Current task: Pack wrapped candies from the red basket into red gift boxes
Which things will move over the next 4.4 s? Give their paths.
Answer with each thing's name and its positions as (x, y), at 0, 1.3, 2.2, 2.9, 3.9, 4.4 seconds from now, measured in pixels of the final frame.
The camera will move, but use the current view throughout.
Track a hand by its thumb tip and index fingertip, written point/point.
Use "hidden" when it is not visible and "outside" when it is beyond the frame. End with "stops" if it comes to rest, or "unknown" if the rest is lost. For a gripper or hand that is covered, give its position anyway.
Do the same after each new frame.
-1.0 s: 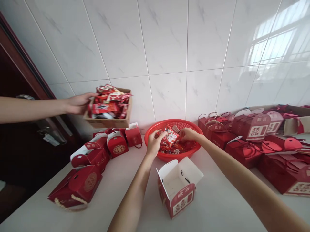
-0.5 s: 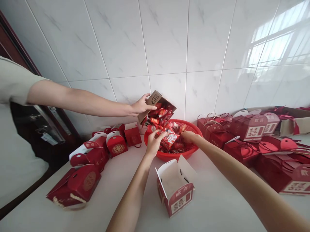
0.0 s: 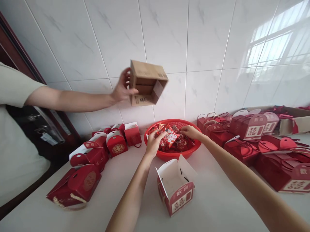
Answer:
bunch of red and white wrapped candies: (169, 138) (160, 131) (164, 135) (162, 134) stops
small red and gold wrapped candy: hidden (181, 133) (183, 127) (167, 132) hidden hidden
left hand: (167, 132)/(165, 131) (154, 128)/(153, 128) (161, 128)/(159, 130) (162, 128)/(160, 128) (161, 129)/(158, 128) (157, 128)/(156, 129)
right hand: (179, 132)/(183, 136) (178, 130)/(182, 133) (185, 125)/(186, 122) (173, 136)/(168, 138) (171, 142)/(170, 144) (172, 145)/(173, 146)

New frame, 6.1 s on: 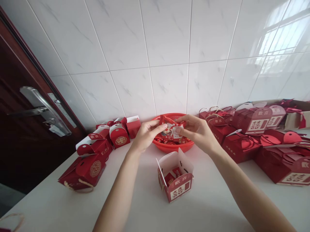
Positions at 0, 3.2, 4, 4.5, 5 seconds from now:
red gift box with cream label and ribbon handles: (175, 177) (173, 175) (176, 178) (182, 171) (187, 173)
right hand: (175, 128)/(177, 123) (188, 161)/(178, 159) (185, 153)/(191, 156) (186, 151)/(191, 156) (188, 147)/(192, 150)

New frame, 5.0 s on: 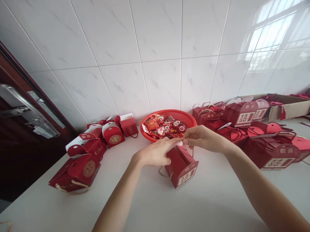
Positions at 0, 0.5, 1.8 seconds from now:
red gift box with cream label and ribbon handles: (181, 166) (173, 158) (191, 160)
left hand: (167, 162)/(181, 140) (167, 137)/(167, 123) (194, 156)/(187, 132)
right hand: (181, 141)/(185, 145) (185, 133)/(184, 134) (185, 136)/(180, 132)

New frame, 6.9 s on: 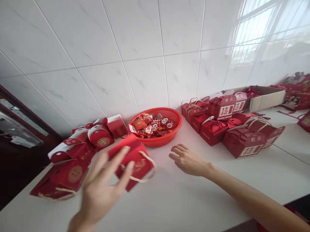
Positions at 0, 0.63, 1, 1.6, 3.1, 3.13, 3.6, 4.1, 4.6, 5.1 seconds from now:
red gift box with rope handles: hidden (148, 158) (141, 161) (144, 161) (150, 166) (150, 167) (153, 166) (153, 167) (151, 164) (151, 164)
right hand: (176, 159)/(172, 159) (156, 162)/(149, 154) (151, 165)/(142, 166) (145, 163)/(150, 160) (151, 176)/(148, 151) (151, 177)/(148, 151) (152, 173)/(152, 150) (154, 174)/(152, 151) (161, 138)/(160, 137) (163, 125)/(160, 125)

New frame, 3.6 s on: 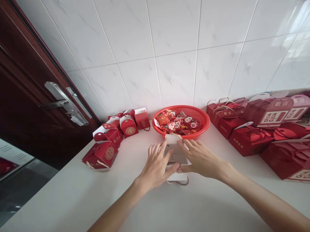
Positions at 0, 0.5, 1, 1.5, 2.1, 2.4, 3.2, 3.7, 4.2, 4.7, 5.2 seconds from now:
left hand: (178, 163)/(175, 152) (175, 148)/(174, 144) (180, 127)/(181, 122) (177, 128)/(177, 130) (182, 138)/(179, 136) (182, 137)/(179, 135) (181, 121)/(186, 111) (182, 117)/(185, 115) (182, 137)/(181, 136) (177, 138)/(177, 135) (175, 137)/(177, 135)
right hand: (176, 168)/(177, 145) (178, 169)/(177, 146) (188, 136)/(187, 134) (188, 122)/(184, 122) (186, 127)/(185, 127) (186, 126)/(184, 125) (185, 116)/(185, 116) (185, 116)/(186, 115) (187, 113)/(191, 115) stops

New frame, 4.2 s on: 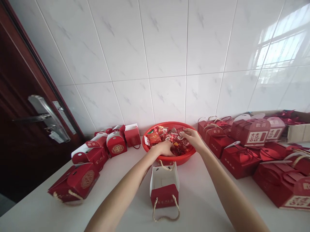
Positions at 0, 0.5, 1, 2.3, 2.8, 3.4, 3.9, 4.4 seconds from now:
left hand: (174, 157)/(173, 155) (169, 158)/(169, 154) (166, 157)/(169, 155) (174, 143)/(173, 141) (174, 135)/(172, 135) (173, 128)/(176, 131) (172, 128)/(179, 134) unknown
right hand: (179, 131)/(182, 133) (179, 132)/(181, 133) (179, 134)/(180, 134) (179, 134)/(181, 135) (179, 134)/(181, 135) (175, 138)/(180, 135) (175, 135)/(181, 135) (177, 136)/(181, 133)

